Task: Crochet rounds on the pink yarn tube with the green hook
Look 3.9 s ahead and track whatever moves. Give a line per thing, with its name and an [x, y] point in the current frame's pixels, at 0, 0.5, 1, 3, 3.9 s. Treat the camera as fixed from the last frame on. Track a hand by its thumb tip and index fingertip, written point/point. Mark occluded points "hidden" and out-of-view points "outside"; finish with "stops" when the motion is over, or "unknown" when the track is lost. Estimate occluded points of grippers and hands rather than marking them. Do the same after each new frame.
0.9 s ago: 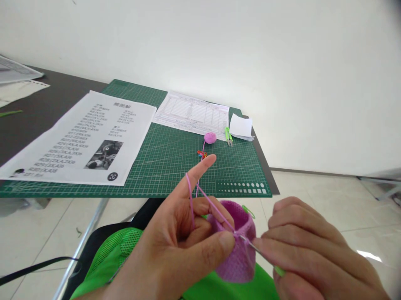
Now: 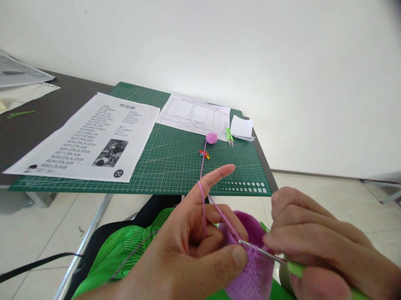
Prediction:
pink crocheted tube: [251, 262] [248, 261] [244, 237] [255, 259] [243, 235]
green crochet hook: [296, 269] [303, 267] [298, 247] [301, 256] [292, 248]
pink yarn strand: [202, 188] [198, 189] [195, 189] [212, 191] [210, 192]
left hand: [255, 244]/[233, 167] [250, 226]/[225, 166] [251, 216]/[214, 163] [258, 251]/[237, 172] [258, 234]/[241, 177]
right hand: [291, 277]/[269, 258] [258, 219]/[264, 260] [254, 207]/[258, 240] [301, 242]/[290, 266] [285, 234]/[245, 210]

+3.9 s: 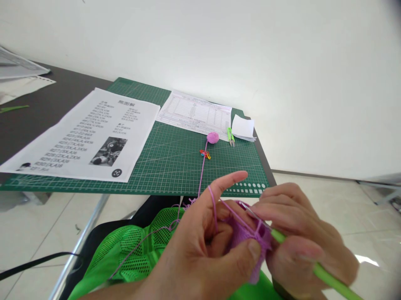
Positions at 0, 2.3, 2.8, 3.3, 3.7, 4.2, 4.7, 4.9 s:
pink crocheted tube: [249, 242] hidden hidden [341, 231] [240, 238] [242, 242] [236, 235] [242, 232]
green crochet hook: [307, 262] hidden hidden [400, 214] [291, 230] [314, 251] [298, 244] [298, 239]
pink yarn strand: [211, 193] [139, 44] [192, 138] [192, 138] [192, 138] [233, 209] [222, 199] [205, 185]
left hand: [265, 241]/[246, 180] outside [142, 74]/[154, 78] [199, 167]/[211, 179] [217, 172]/[223, 187] [210, 195]/[220, 229] [219, 209]/[233, 197] [228, 218]/[236, 231]

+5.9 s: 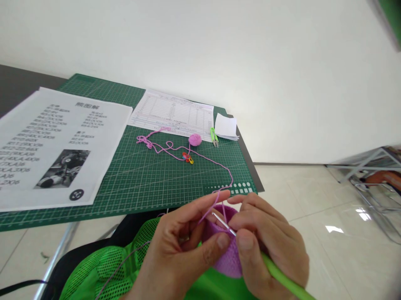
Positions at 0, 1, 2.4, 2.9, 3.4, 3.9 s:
pink crocheted tube: [228, 248] [227, 255] [238, 269] [241, 279] [244, 289] [251, 288]
green crochet hook: [273, 269] [278, 280] [289, 282] [314, 293] hidden hidden
pink yarn strand: [219, 194] [212, 195] [213, 198] [218, 200] [226, 204] [229, 203]
left hand: [233, 240]/[225, 196] [229, 235]/[225, 193] [237, 245]/[226, 191] [237, 257]/[233, 200] [243, 273]/[240, 204] [252, 269]/[244, 204]
right hand: [239, 230]/[229, 240] [242, 233]/[230, 251] [248, 258]/[234, 248] [271, 262]/[248, 273] unknown

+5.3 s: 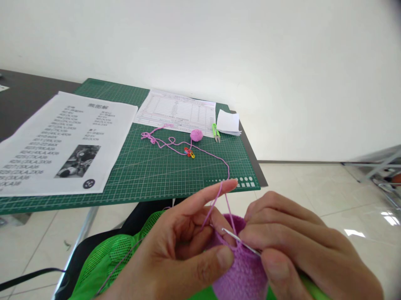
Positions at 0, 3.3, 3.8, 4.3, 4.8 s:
pink crocheted tube: [241, 267] [238, 279] [230, 246] [215, 220] [225, 261]
green crochet hook: [303, 280] outside [277, 278] [254, 270] [292, 285]
pink yarn strand: [221, 187] [218, 195] [207, 186] [197, 186] [206, 190]
left hand: [237, 250]/[231, 186] [238, 256]/[233, 193] [233, 228]/[219, 179] [223, 215]/[207, 177] [224, 241]/[218, 187]
right hand: [255, 250]/[242, 255] [271, 268]/[251, 267] [240, 222]/[252, 265] [236, 230]/[226, 238] [261, 251]/[258, 271]

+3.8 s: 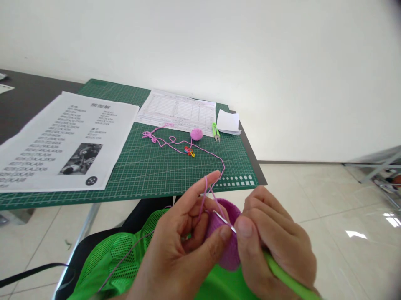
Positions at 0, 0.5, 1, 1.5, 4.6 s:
pink crocheted tube: [228, 238] [214, 214] [224, 251] [230, 250] [239, 250]
green crochet hook: [273, 267] [251, 260] [287, 272] [315, 247] [288, 267]
pink yarn strand: [207, 181] [197, 182] [206, 185] [212, 188] [214, 182]
left hand: [231, 221]/[218, 175] [222, 209]/[207, 173] [223, 233]/[217, 182] [236, 236]/[230, 186] [244, 237]/[229, 173]
right hand: [238, 215]/[250, 256] [235, 223]/[225, 231] [258, 241]/[255, 262] [285, 225]/[277, 260] [264, 253]/[247, 255]

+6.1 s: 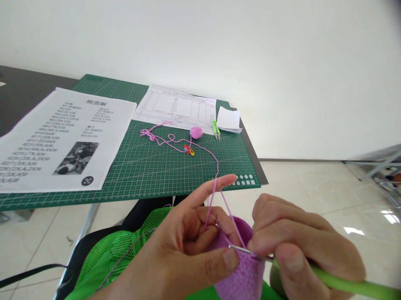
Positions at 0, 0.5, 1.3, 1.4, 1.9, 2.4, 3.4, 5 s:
pink crocheted tube: [242, 267] [238, 264] [226, 224] [235, 238] [240, 266] [233, 248] [251, 276] [227, 235]
green crochet hook: [313, 274] [260, 261] [273, 270] [280, 278] [303, 291] [306, 296] [321, 299] [287, 264]
pink yarn strand: [216, 182] [214, 185] [200, 182] [208, 186] [214, 191] [212, 191] [223, 202] [203, 185]
left hand: [247, 254]/[233, 178] [249, 249]/[235, 180] [234, 226]/[213, 174] [237, 235]/[218, 181] [245, 253]/[228, 188] [244, 247]/[229, 187] [254, 265]/[244, 201] [234, 225]/[216, 173]
right hand: [276, 254]/[254, 266] [273, 279]/[264, 280] [247, 253]/[244, 240] [254, 264]/[255, 258] [284, 241]/[288, 289] [271, 243]/[284, 291] [294, 271]/[289, 297] [258, 228]/[250, 253]

